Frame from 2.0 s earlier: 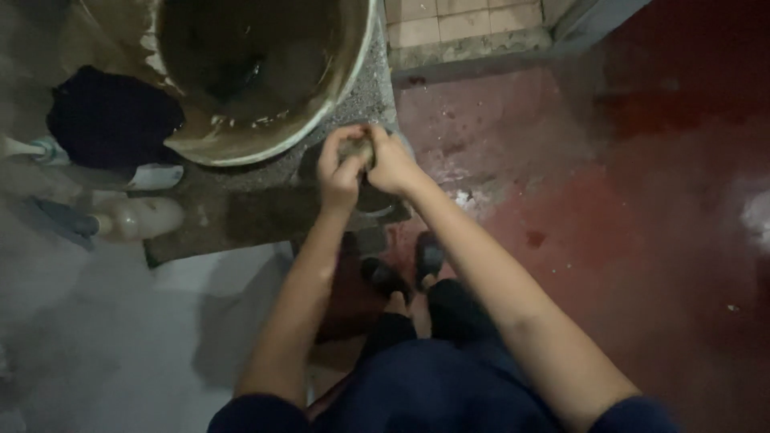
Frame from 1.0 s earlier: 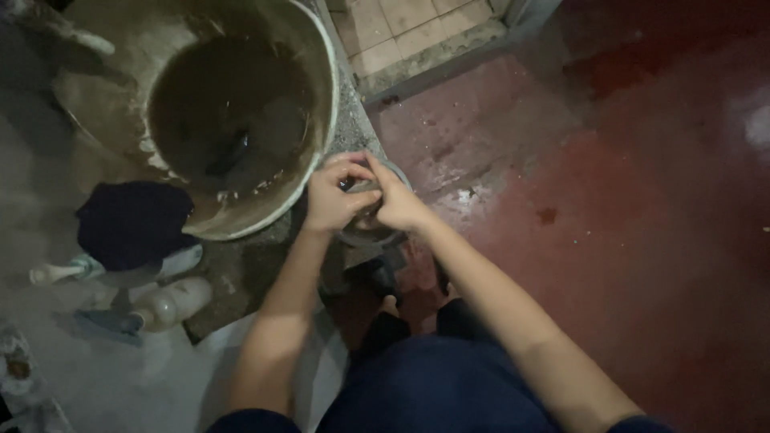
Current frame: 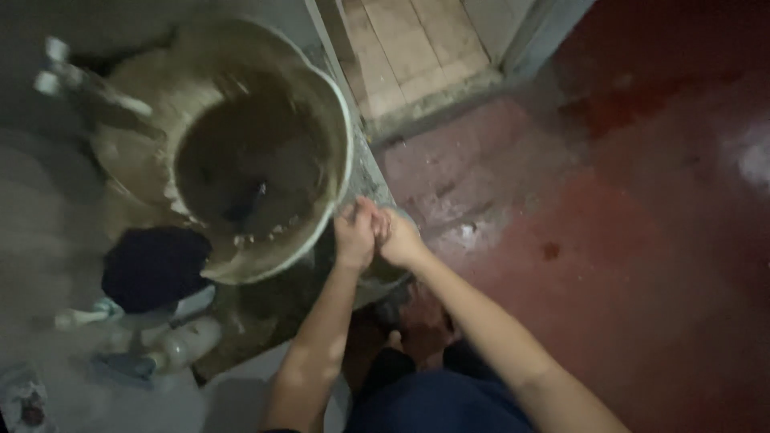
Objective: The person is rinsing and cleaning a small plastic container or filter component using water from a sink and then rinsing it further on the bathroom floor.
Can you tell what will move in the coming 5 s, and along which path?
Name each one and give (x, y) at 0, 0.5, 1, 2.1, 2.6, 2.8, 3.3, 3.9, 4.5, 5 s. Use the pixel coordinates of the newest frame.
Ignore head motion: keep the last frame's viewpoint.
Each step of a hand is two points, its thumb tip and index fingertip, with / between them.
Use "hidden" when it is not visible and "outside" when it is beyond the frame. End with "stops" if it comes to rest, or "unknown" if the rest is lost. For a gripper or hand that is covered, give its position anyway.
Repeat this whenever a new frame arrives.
gray wet rag: (367, 221) (378, 228) (390, 234) (401, 241) (412, 227) (405, 221) (385, 220) (405, 236) (385, 225) (392, 226)
left hand: (363, 200)/(373, 217) (337, 195)/(349, 221) (379, 234)/(384, 217) (388, 245)/(389, 235) (425, 231)/(421, 207) (427, 217)/(424, 199) (398, 202)/(404, 219) (389, 237)/(395, 219) (385, 245)/(388, 220) (404, 231)/(392, 209)
right hand: (377, 223)/(377, 221) (364, 242)/(368, 235) (405, 240)/(388, 216) (409, 245)/(402, 232) (401, 241)/(397, 222) (402, 247)/(394, 231) (385, 238)/(388, 225) (417, 233)/(399, 209) (417, 245)/(403, 213) (404, 247)/(395, 224)

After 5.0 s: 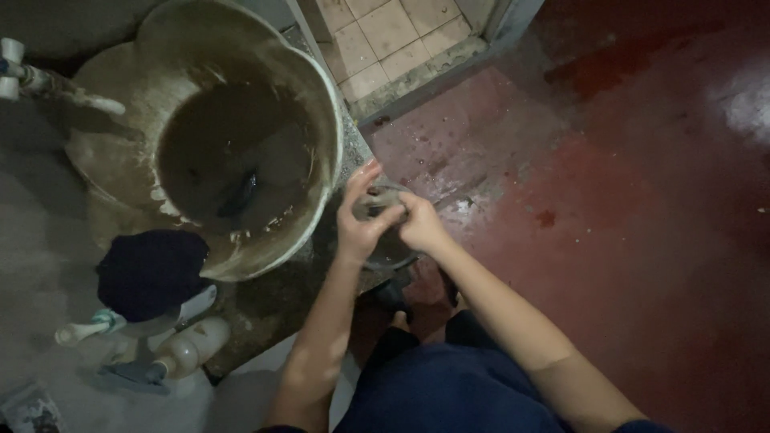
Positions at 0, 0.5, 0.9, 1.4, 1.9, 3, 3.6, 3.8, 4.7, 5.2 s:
gray wet rag: (380, 200) (375, 205) (367, 205) (362, 224) (366, 207) (410, 53) (436, 52) (437, 47) (341, 6) (117, 189)
clear round plastic container: (381, 230) (381, 230) (381, 230) (380, 221) (404, 196) (491, 31) (515, 4) outside (380, 17) (115, 211)
left hand: (392, 204)/(377, 182) (396, 199)/(399, 188) (384, 187)/(389, 209) (370, 206)/(371, 209) (377, 187)/(383, 195) (376, 44)/(382, 50) (408, 66)/(411, 57) (404, 59)/(409, 53) outside outside/(9, 178)
right hand: (395, 220)/(384, 197) (380, 230)/(374, 203) (373, 227)/(376, 219) (387, 245)/(393, 224) (439, 239)/(441, 233) (497, 85)/(499, 78) (494, 50)/(492, 48) (505, 44)/(502, 42) (419, 95)/(417, 65) (232, 200)/(208, 184)

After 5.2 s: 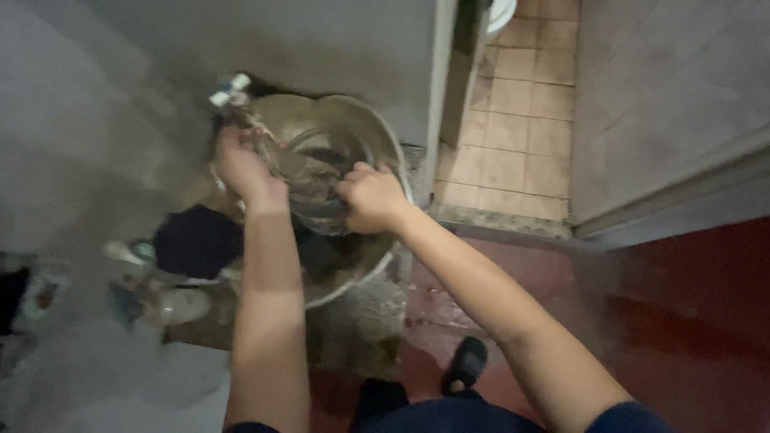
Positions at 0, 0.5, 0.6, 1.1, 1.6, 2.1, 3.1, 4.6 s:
clear round plastic container: (327, 178) (311, 164) (312, 157) (312, 152) (309, 152) (314, 146) (314, 145) (313, 186)
white faucet handle with blue cap: (230, 90) (266, 97) (270, 96) (262, 96) (262, 99) (272, 96) (267, 99) (280, 87)
left hand: (234, 133)/(254, 132) (270, 87)/(258, 102) (287, 96)/(260, 109) (270, 87)/(265, 114) (262, 106)/(257, 107) (272, 107)/(266, 106) (280, 110)/(259, 96) (308, 191)/(312, 180)
right hand: (355, 220)/(349, 201) (310, 205)/(313, 187) (312, 201)/(311, 180) (309, 192)/(313, 186) (311, 202)/(310, 184) (311, 192)/(313, 177) (324, 197)/(320, 184) (335, 213)/(331, 198)

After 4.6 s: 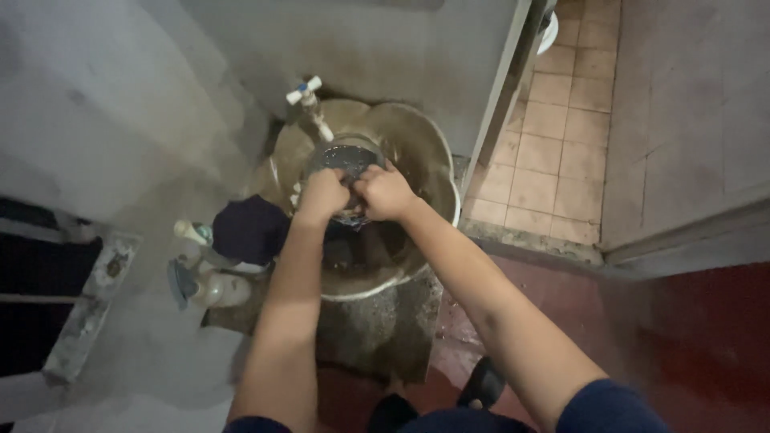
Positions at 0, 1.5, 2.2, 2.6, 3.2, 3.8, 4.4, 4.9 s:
gray wet rag: hidden (448, 284) (463, 280) (449, 292) (460, 294) (467, 288) (474, 289) (481, 324)
clear round plastic container: (349, 178) (500, 272) (531, 250) stops
left hand: (341, 187)/(345, 177) (453, 294)/(443, 283) (474, 283)/(475, 272) (458, 298)/(453, 292) (465, 289)/(462, 286) (485, 287)/(481, 295) (485, 287)/(483, 291) (467, 321)/(466, 322)
right hand: (364, 208)/(362, 194) (477, 335)/(474, 324) (470, 292)/(477, 268) (458, 311)/(459, 311) (467, 305)/(473, 280) (462, 319)/(471, 284) (468, 307)/(487, 287) (495, 328)/(488, 305)

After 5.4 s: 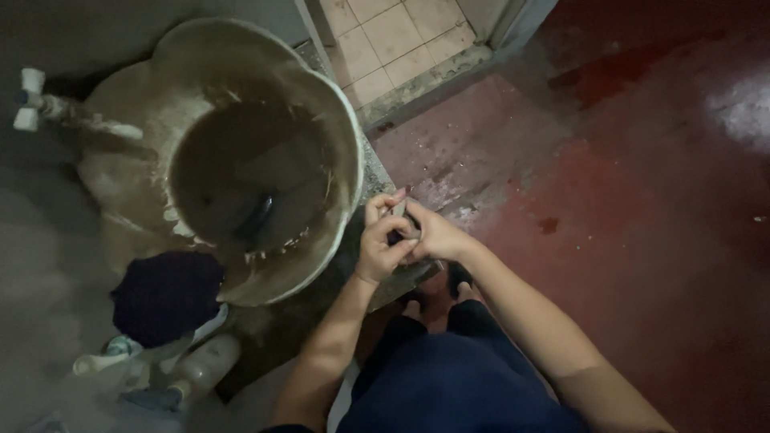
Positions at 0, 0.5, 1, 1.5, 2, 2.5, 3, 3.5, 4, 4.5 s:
gray wet rag: (401, 221) (399, 229) (385, 228) (397, 243) (402, 239) (406, 236) (397, 226) (385, 220) (385, 232) hidden
left hand: (414, 242)/(409, 233) (401, 233)/(402, 216) (382, 212)/(389, 204) (385, 227)/(390, 230) (409, 227)/(401, 217) (424, 239)/(415, 234) (413, 214)/(416, 203) (409, 207)/(412, 211) (395, 218)/(396, 227) (411, 233)/(406, 206)
right hand: (405, 260)/(393, 214) (403, 263)/(381, 217) (391, 249)/(383, 218) (400, 256)/(384, 213) (411, 230)/(394, 211) (400, 265)/(400, 210) (397, 262)/(378, 216) (390, 248)/(381, 233) (398, 244)/(390, 225) (409, 223)/(399, 194)

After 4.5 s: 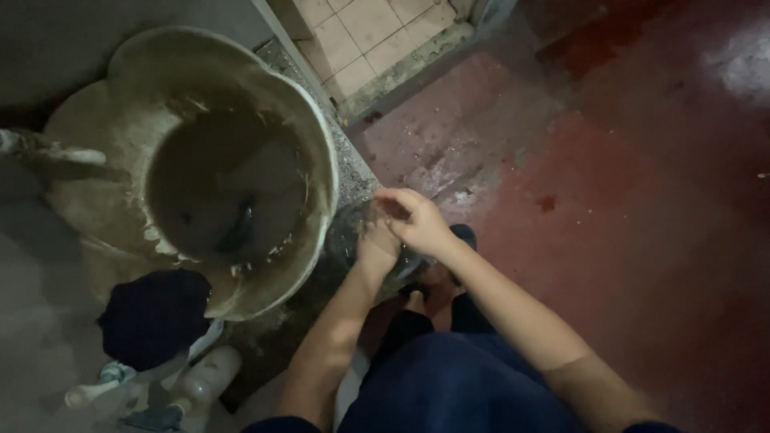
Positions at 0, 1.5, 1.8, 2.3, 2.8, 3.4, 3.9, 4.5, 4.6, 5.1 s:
gray wet rag: hidden (373, 226) (379, 228) (398, 223) (388, 212) (394, 254) (390, 239) (389, 211) (386, 195) (403, 228)
left hand: (398, 231)/(391, 204) (397, 219)/(396, 213) (364, 198)/(380, 220) (391, 193)/(410, 196) (385, 161)/(402, 149) (366, 227)/(404, 225) (402, 188)/(396, 213) (399, 156)/(397, 177) (379, 143)/(407, 156) (381, 220)/(411, 224)
right hand: (391, 223)/(378, 194) (384, 254)/(363, 224) (369, 245)/(362, 224) (410, 200)/(407, 214) (408, 215)/(362, 228) (429, 271)/(375, 251) (383, 263)/(379, 242) (387, 230)/(381, 214) (392, 219)/(378, 218) (440, 261)/(406, 242)

